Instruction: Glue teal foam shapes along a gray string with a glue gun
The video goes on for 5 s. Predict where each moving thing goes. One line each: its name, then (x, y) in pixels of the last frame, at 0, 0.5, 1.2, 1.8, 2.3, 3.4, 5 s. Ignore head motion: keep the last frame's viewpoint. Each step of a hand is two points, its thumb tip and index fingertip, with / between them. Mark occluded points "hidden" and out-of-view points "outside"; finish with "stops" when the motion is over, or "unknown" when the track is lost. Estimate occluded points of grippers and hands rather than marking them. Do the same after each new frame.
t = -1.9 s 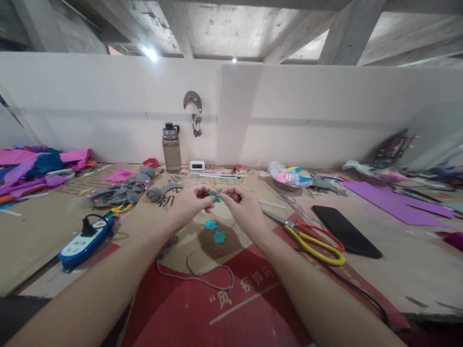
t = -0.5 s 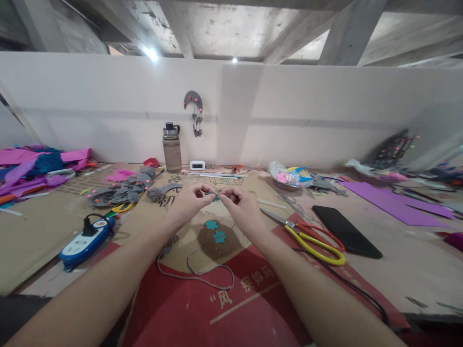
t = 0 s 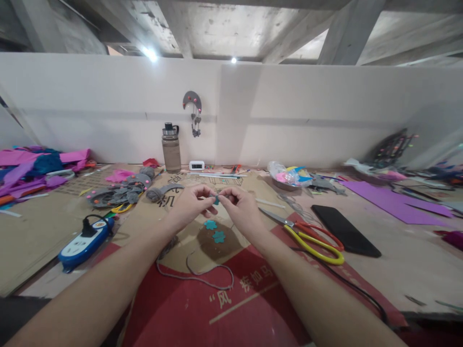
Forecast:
teal foam star: (216, 200) (215, 200) (178, 175) (190, 175) (199, 179) stops
blue glue gun: hidden hidden hidden (235, 196) hidden (227, 178) hidden
left hand: (218, 198)/(216, 197) (219, 198)/(217, 197) (179, 172)/(176, 172) (190, 173)/(188, 173) (198, 177)/(196, 178) (193, 175)/(192, 177) (194, 176)/(193, 178)
right hand: (221, 196)/(219, 197) (221, 196)/(219, 197) (219, 194)/(219, 199) (237, 193)/(242, 198) unknown

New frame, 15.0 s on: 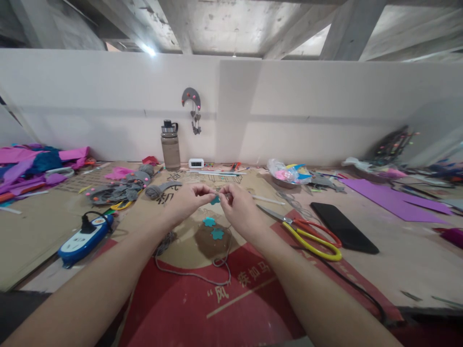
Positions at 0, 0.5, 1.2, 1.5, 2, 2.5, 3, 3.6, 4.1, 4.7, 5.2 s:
right hand: (221, 194)/(219, 196) (221, 195)/(219, 197) (222, 193)/(220, 195) (222, 193)/(220, 194) (221, 194)/(220, 195) (222, 193)/(220, 194) (221, 193)/(219, 194) (223, 191)/(222, 195) (223, 191)/(221, 193) (221, 193)/(221, 186) (222, 192)/(222, 186)

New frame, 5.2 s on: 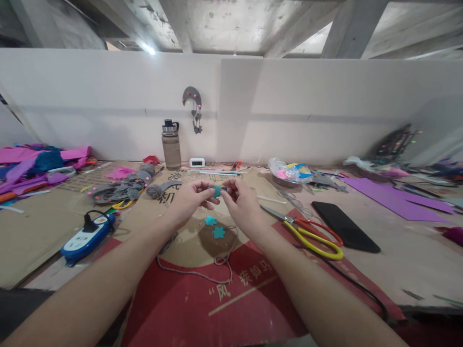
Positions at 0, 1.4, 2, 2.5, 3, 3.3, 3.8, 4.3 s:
teal foam star: (217, 192) (207, 175) (201, 172) (196, 171) stops
blue glue gun: hidden hidden (236, 192) (242, 165) (231, 171) (228, 173) stops
left hand: (219, 190)/(216, 189) (205, 176)/(204, 175) (200, 174)/(199, 172) (195, 172)/(194, 171) stops
right hand: (222, 191)/(223, 185) (228, 188)/(226, 201) (239, 199)/(242, 197) (235, 182)/(239, 174) (227, 189)/(228, 174) stops

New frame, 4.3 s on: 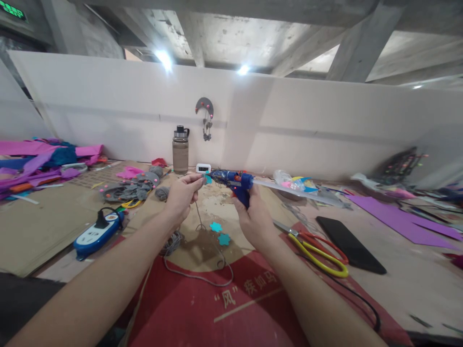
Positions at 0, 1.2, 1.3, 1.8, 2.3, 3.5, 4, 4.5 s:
teal foam star: (208, 178) (210, 178) (213, 180) (219, 187) (223, 187) (224, 191) (223, 195) (226, 198)
left hand: (208, 178)/(206, 177) (209, 180)/(208, 178) (210, 182)/(209, 179) (216, 188)/(216, 185) (225, 190)/(222, 188) (224, 190)/(223, 190) (224, 191)/(223, 192) (225, 195)/(224, 196)
right hand: (236, 197)/(238, 180) (240, 192)/(241, 190) (237, 196)/(238, 198) (220, 191)/(227, 189) (230, 189)/(227, 192) (228, 192)/(226, 199) (229, 195)/(225, 197) (233, 193)/(230, 196)

